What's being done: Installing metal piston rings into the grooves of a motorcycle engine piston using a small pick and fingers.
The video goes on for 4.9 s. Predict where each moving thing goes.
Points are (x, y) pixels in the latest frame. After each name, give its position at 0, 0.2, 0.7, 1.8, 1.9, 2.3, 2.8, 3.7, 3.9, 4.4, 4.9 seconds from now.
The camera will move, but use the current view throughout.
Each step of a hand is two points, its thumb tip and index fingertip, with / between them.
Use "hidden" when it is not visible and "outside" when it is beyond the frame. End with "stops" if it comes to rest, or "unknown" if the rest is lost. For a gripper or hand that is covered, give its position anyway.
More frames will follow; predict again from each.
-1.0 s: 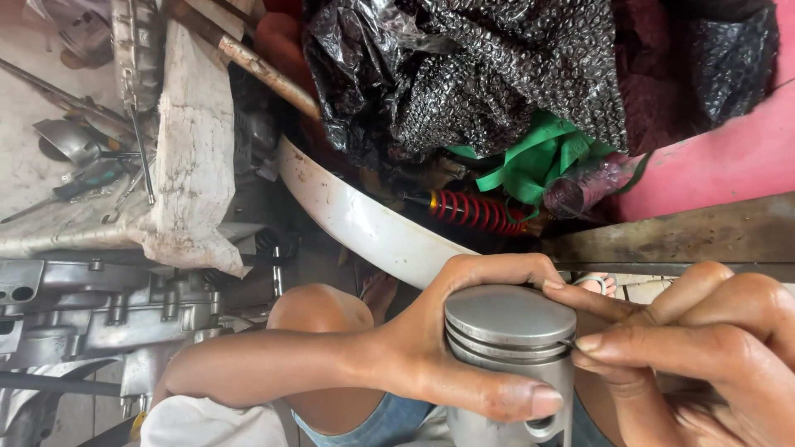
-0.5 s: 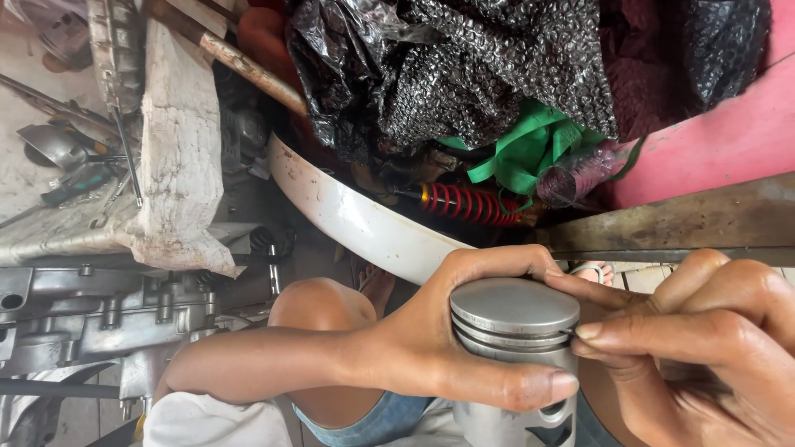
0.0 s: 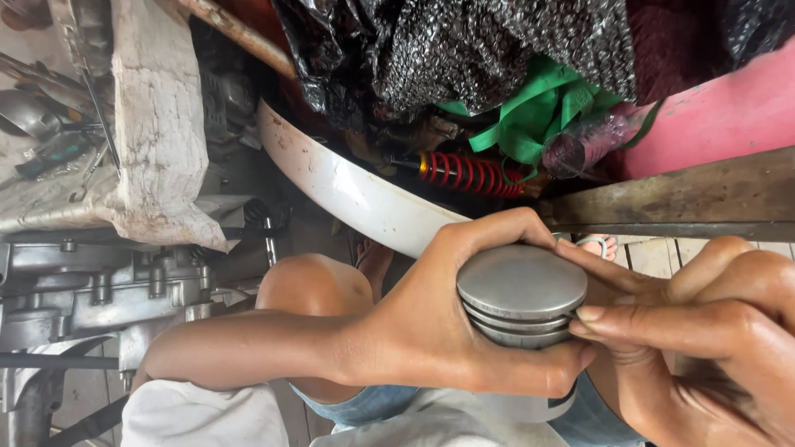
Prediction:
silver metal piston: (522, 317) (519, 313) (532, 328) (533, 320) (531, 320) (539, 320) (536, 320) (534, 309) (535, 321) (522, 322) (517, 320)
small thin metal pick: (570, 315) (568, 315) (584, 313) (591, 327) (586, 325) (575, 326) (584, 317) (578, 321) (577, 322) (567, 315) (557, 320)
left hand: (568, 370)/(559, 290) (563, 366)/(553, 287) (568, 383)/(575, 308) (570, 375)/(565, 303) (567, 371)/(561, 306) (564, 371)/(567, 304) (574, 367)/(562, 300) (562, 368)/(549, 298) (567, 372)/(552, 304) (561, 366)/(551, 306) (554, 365)/(538, 301)
right hand: (581, 300)/(603, 318) (581, 302)/(592, 313) (602, 323)/(601, 318) (596, 330)/(618, 320) (592, 328)/(614, 319) (591, 329)/(601, 320) (601, 325)/(602, 321) (566, 309)/(571, 316) (587, 317)/(597, 318) (577, 316)/(601, 307) (569, 312)/(586, 309)

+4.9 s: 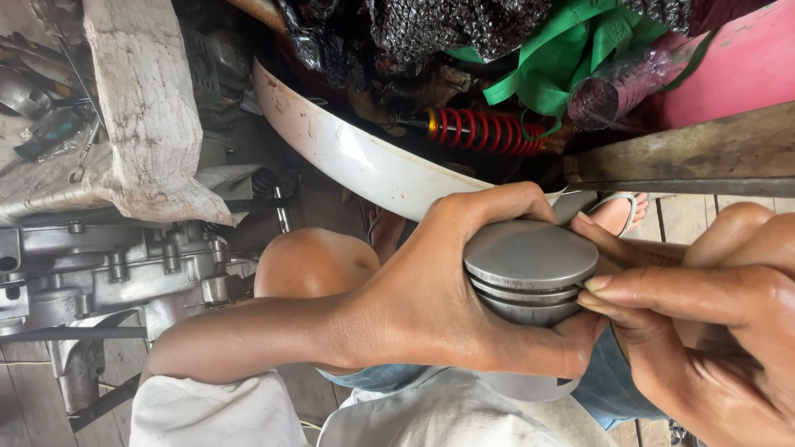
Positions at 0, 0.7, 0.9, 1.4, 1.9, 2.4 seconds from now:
silver metal piston: (530, 293) (544, 305) (543, 309) (534, 299) stops
small thin metal pick: (580, 286) (595, 305) (600, 303) (584, 292) (578, 291) (583, 296)
left hand: (577, 344)/(557, 270) (582, 369)/(573, 288) (585, 369)/(572, 286) (581, 357)/(565, 283) (578, 355)/(566, 275) (576, 354)/(560, 280)
right hand: (595, 275)/(616, 273) (607, 312)/(632, 294) (609, 308)/(642, 299) (601, 296)/(607, 286) (594, 299)/(606, 289) (600, 309)/(605, 304)

